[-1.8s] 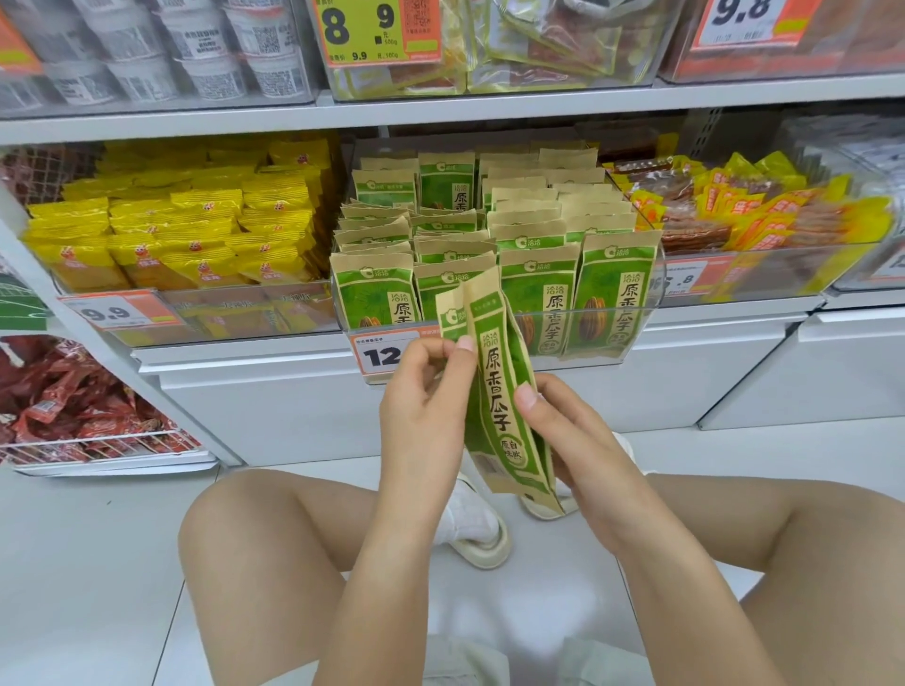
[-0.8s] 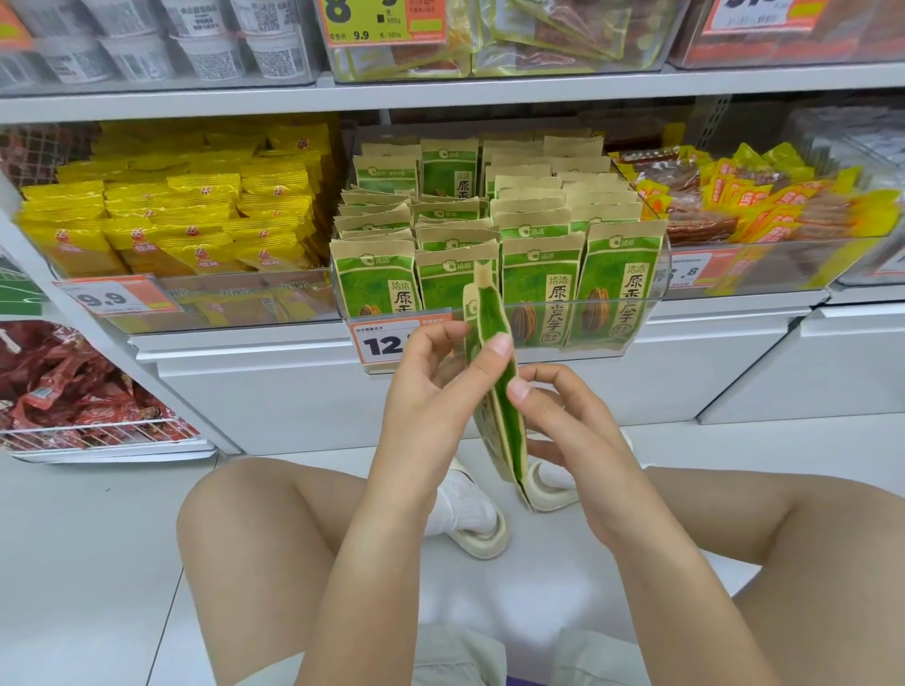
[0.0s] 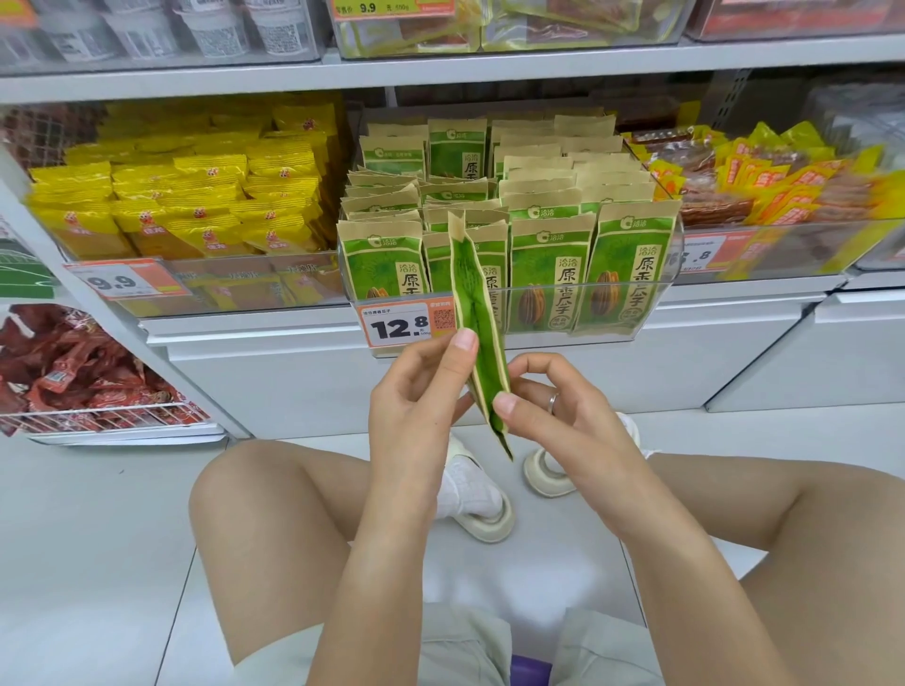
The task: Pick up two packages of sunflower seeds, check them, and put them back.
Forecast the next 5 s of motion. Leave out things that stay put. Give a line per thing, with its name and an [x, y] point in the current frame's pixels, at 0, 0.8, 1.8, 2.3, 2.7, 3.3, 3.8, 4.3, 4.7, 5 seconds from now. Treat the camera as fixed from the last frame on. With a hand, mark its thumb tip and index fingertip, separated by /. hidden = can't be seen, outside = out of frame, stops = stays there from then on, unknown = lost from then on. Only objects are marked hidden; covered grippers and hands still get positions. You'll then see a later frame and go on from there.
green sunflower seed packet: [479, 332] [478, 338] [517, 213] [489, 112] [465, 186] [457, 179] [462, 164] [461, 153] stops
green sunflower seed packet: hidden hidden hidden hidden hidden hidden hidden [451, 165] [456, 147] [464, 127]
left hand: [467, 339]/[476, 341] [458, 340]/[478, 348] [485, 209]/[495, 181] [445, 183]/[423, 166] [442, 179]/[425, 159] [442, 179]/[426, 158] [457, 177]/[439, 150] [470, 184]/[456, 192] [428, 152]/[405, 138] [445, 138]/[443, 121]
right hand: [500, 406]/[499, 382] [504, 406]/[493, 383] [550, 197]/[520, 185] [490, 108]/[486, 79] [480, 151]/[476, 144] [470, 155]/[454, 151] [474, 189]/[466, 161] [464, 118]/[469, 137] [492, 118]/[485, 125] [503, 62]/[493, 65]

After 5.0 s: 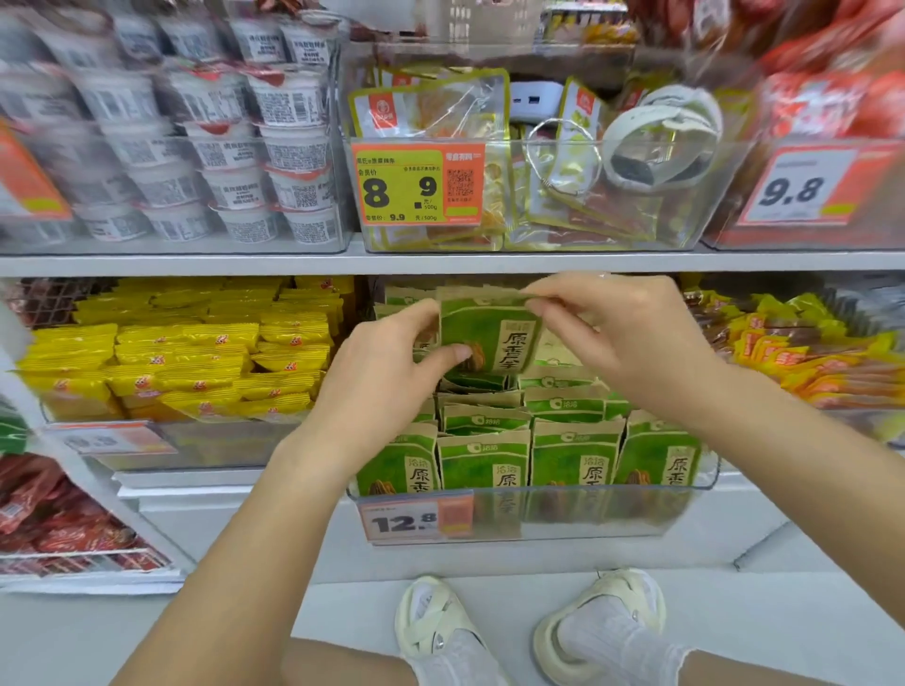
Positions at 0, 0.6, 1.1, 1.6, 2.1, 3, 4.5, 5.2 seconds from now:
green sunflower seed packet: [489, 337] [549, 541] [562, 651] [573, 674] [560, 653] [498, 597] outside outside
left hand: [468, 342]/[466, 320] [512, 527]/[515, 520] [591, 656]/[548, 606] [587, 682]/[561, 654] [559, 675]/[539, 652] [505, 608]/[496, 590] [540, 628]/[493, 642] [472, 594]/[486, 666]
right hand: [534, 294]/[521, 285] [586, 534]/[549, 502] [596, 629]/[569, 615] [583, 593]/[574, 614] [590, 613]/[545, 597] outside/[548, 680] [571, 676]/[539, 664] [554, 667]/[530, 665]

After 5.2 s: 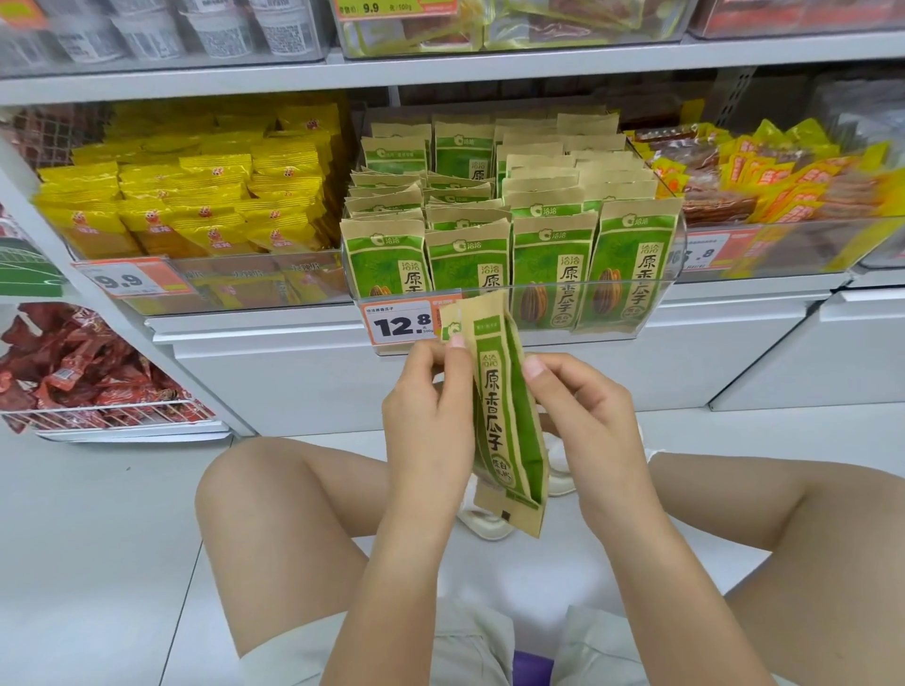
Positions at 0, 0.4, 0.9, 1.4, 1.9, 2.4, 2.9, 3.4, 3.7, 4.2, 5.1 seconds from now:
green sunflower seed packet: [498, 410] [503, 417] [506, 414] [491, 339] [468, 325] [472, 327] [451, 336] [468, 338] [476, 313] [516, 235] [469, 144]
left hand: [455, 333]/[467, 378] [500, 350]/[487, 374] [499, 355]/[494, 373] [527, 370]/[482, 369] [485, 355]/[456, 359] [472, 356]/[463, 356] [479, 346]/[495, 332] [476, 349]/[479, 323] [484, 326]/[481, 303] [488, 255]/[489, 225] [455, 182]/[444, 171]
right hand: [517, 361]/[499, 368] [518, 377]/[502, 377] [520, 363]/[515, 383] [523, 361]/[536, 372] [503, 390]/[502, 397] [508, 386]/[505, 396] [487, 401]/[488, 421] [517, 342]/[516, 298] [508, 309]/[491, 297] [530, 252]/[519, 235] [482, 136]/[479, 132]

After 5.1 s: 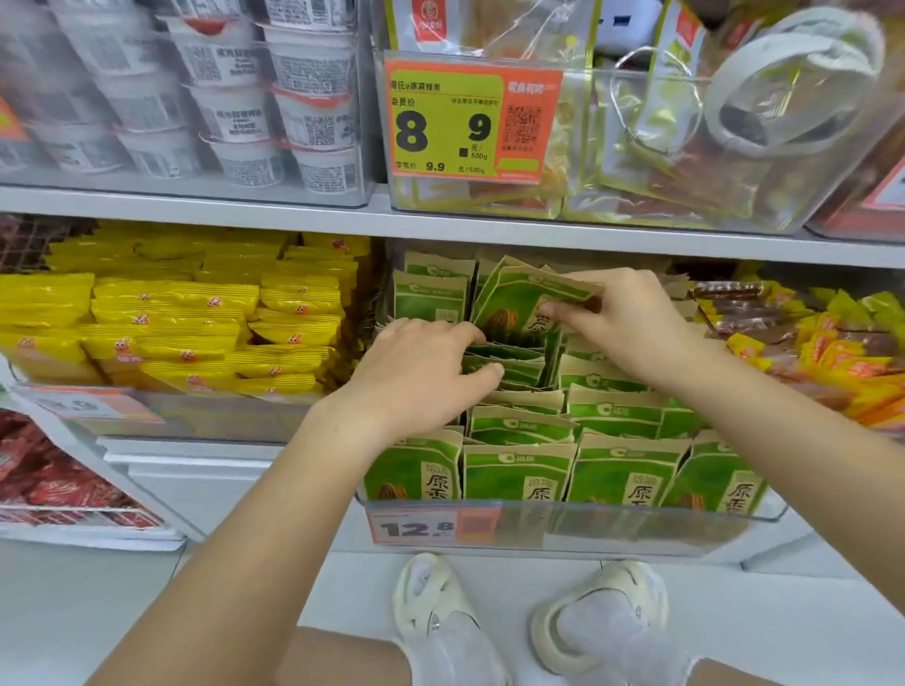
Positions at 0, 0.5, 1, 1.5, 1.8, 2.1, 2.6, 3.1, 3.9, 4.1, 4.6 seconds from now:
green sunflower seed packet: [523, 304] [501, 319] [516, 303] hidden hidden hidden [515, 334] stops
green sunflower seed packet: hidden hidden hidden [503, 302] [557, 262] [636, 312] [597, 610] [576, 649] [548, 640] [545, 669] outside
left hand: [506, 357]/[489, 327] [504, 349]/[489, 326] [490, 330]/[506, 333] [460, 254]/[481, 256] [503, 176]/[518, 179] [588, 266]/[582, 231] [560, 623]/[558, 547] [530, 645]/[545, 584] outside/[554, 585] outside/[546, 594] outside/[606, 618]
right hand: [541, 300]/[535, 289] [526, 311]/[505, 299] [545, 304]/[518, 280] [562, 261]/[531, 288] [566, 344]/[550, 302] [653, 399]/[635, 344] outside/[586, 619] outside/[569, 634] outside/[567, 681] outside [627, 639]/[574, 607]

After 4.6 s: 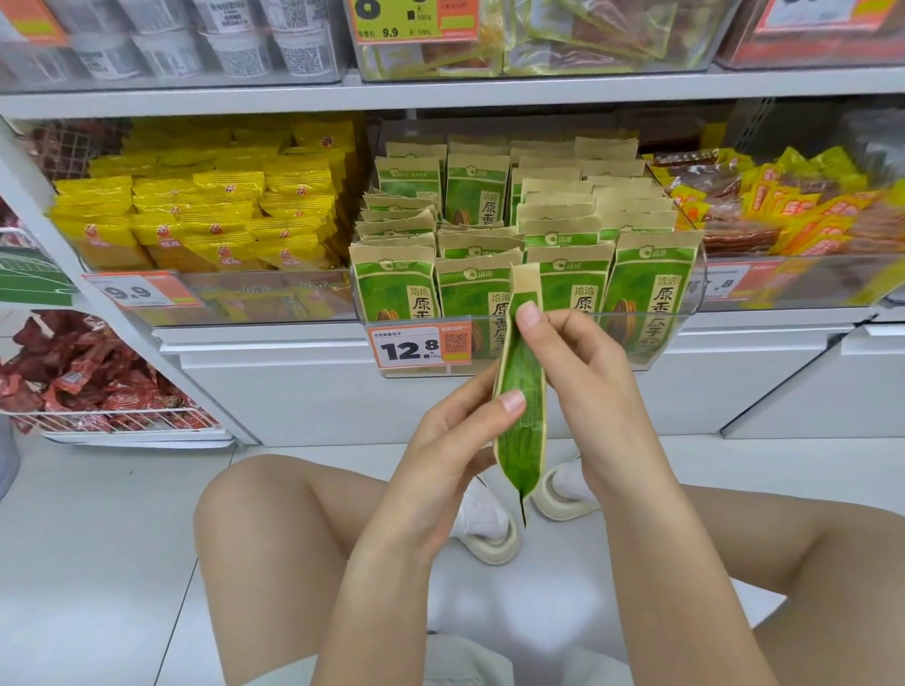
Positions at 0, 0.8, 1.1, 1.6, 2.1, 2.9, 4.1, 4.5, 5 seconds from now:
green sunflower seed packet: [520, 389] [450, 346] [450, 345] [480, 369] [529, 402] [509, 411] [514, 422] [525, 419] [467, 373]
left hand: [523, 393]/[535, 350] [441, 352]/[464, 333] [447, 336]/[477, 335] [456, 355]/[485, 344] [504, 379]/[465, 326] [495, 375]/[486, 380] [506, 381]/[502, 382] [540, 416]/[505, 383] [462, 363]/[454, 373]
right hand: [527, 312]/[511, 340] [477, 423]/[480, 435] [489, 411]/[478, 433] [544, 376]/[531, 352] [569, 367]/[559, 357] [534, 381]/[522, 361] [530, 374]/[524, 390] [542, 372]/[535, 391] [508, 435]/[508, 443]

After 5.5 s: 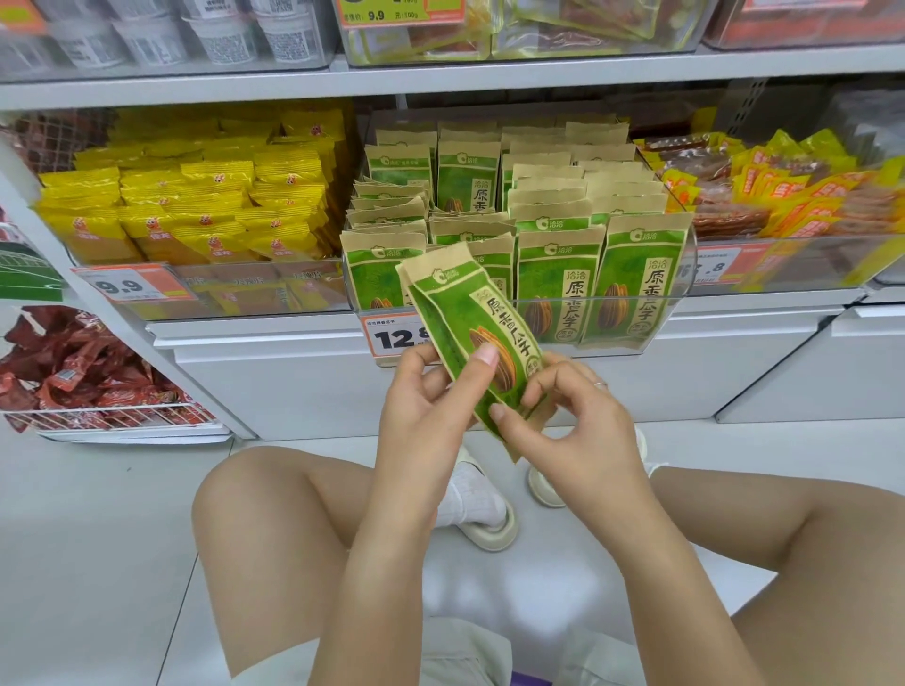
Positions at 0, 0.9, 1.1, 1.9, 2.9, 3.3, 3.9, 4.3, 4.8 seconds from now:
green sunflower seed packet: [478, 347] [494, 148] [481, 86] [471, 193] hidden hidden [469, 178] stops
green sunflower seed packet: hidden hidden hidden hidden [459, 159] [471, 97] [516, 262] [514, 341] [522, 329]
left hand: [485, 351]/[478, 344] [465, 162]/[467, 135] [448, 100]/[446, 72] [448, 167]/[452, 165] [426, 121]/[434, 123] [411, 24]/[421, 18] [492, 254]/[490, 228] [477, 314]/[482, 302] [487, 341]/[467, 331]
right hand: [486, 413]/[525, 412] [509, 174]/[514, 149] [491, 118]/[495, 71] [491, 156]/[492, 157] [513, 173]/[482, 152] [472, 158]/[469, 113] [531, 261]/[519, 241] [555, 352]/[519, 336] [569, 342]/[524, 320]

